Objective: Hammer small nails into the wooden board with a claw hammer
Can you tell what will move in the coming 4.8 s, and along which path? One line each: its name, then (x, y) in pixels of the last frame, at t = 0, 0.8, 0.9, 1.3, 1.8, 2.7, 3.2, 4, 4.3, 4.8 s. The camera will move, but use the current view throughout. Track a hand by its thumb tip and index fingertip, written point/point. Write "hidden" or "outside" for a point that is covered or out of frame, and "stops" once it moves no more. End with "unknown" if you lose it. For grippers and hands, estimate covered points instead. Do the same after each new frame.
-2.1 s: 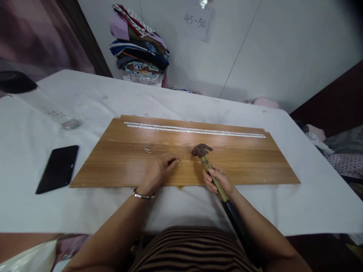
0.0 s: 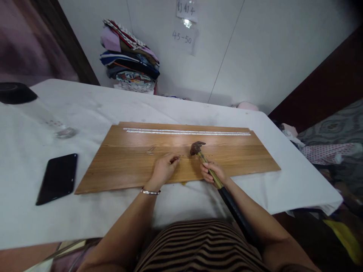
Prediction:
left hand: (178, 160)/(180, 160) (177, 161)/(179, 161) (177, 161)/(179, 162) (177, 161)/(180, 161) (177, 161)/(179, 163) (177, 161)/(179, 162) (178, 160)/(178, 161) (177, 160)/(179, 160) (171, 157)/(173, 154) (165, 155)/(169, 152)

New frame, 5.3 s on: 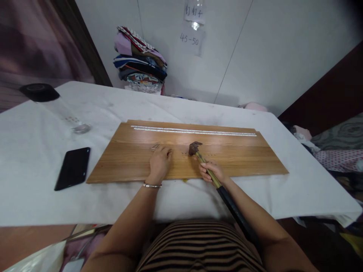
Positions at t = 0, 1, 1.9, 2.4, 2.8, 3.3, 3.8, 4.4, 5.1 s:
left hand: (170, 152)/(172, 151) (177, 156)/(177, 159) (180, 158)/(177, 162) stops

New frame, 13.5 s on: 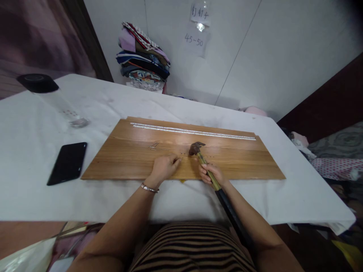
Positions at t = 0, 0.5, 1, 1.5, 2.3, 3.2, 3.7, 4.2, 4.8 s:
claw hammer with yellow and black handle: (216, 184) (216, 184) (216, 184) (216, 184) (219, 176) stops

